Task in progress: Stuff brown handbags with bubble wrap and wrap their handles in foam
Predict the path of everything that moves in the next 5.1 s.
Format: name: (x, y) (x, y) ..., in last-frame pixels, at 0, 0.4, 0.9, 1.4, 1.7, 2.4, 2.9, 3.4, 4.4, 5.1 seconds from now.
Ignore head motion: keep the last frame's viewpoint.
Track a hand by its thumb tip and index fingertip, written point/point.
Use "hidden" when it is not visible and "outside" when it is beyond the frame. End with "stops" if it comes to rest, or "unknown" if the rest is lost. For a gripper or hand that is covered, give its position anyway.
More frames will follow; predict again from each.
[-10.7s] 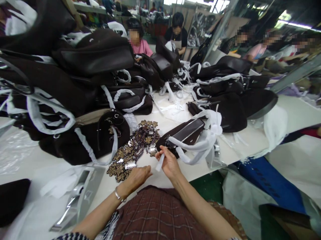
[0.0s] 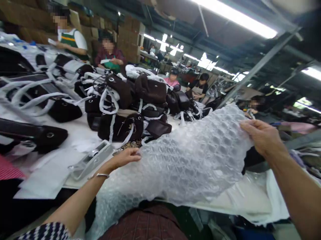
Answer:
bubble wrap piece: (203, 157) (206, 149) (220, 149) (193, 150) (178, 149) (177, 139) (173, 140) (210, 143) (215, 152) (200, 151)
long bubble wrap sheet: (118, 193) (141, 184) (155, 183) (140, 173) (132, 167) (124, 157) (119, 150) (131, 141) (155, 157) (140, 145)
right hand: (240, 124)/(241, 124) (252, 136)/(253, 136) (254, 137)/(256, 136) (204, 121)/(201, 118) (166, 132)/(163, 123) (168, 124)/(166, 123) (204, 139)/(201, 136) (233, 129)/(233, 130) (182, 135)/(180, 133) (177, 130)/(177, 132)

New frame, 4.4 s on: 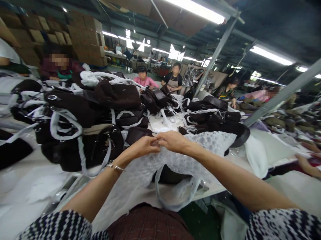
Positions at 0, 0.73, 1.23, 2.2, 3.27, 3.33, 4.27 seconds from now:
bubble wrap piece: (196, 152) (180, 155) (227, 140) (134, 141) (125, 139) (119, 126) (138, 114)
long bubble wrap sheet: (125, 190) (99, 182) (107, 175) (73, 158) stops
left hand: (161, 148)/(158, 149) (148, 142)/(148, 145) (123, 138)/(120, 133) (106, 153)/(122, 147) unknown
right hand: (159, 143)/(157, 140) (153, 137)/(155, 139) (243, 93)/(241, 98) (123, 158)/(121, 164) (160, 113)/(164, 115) (152, 109)/(156, 111) (175, 93)/(195, 66)

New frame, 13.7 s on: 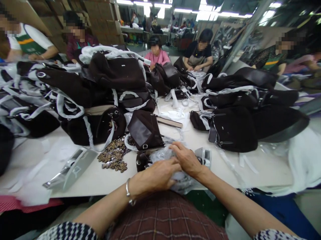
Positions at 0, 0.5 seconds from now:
brown handbag with foam-wrapped handles: (166, 164) (172, 161)
left hand: (175, 181)/(182, 173) (170, 154)/(171, 154)
right hand: (175, 155)/(169, 150) (184, 155)/(185, 155)

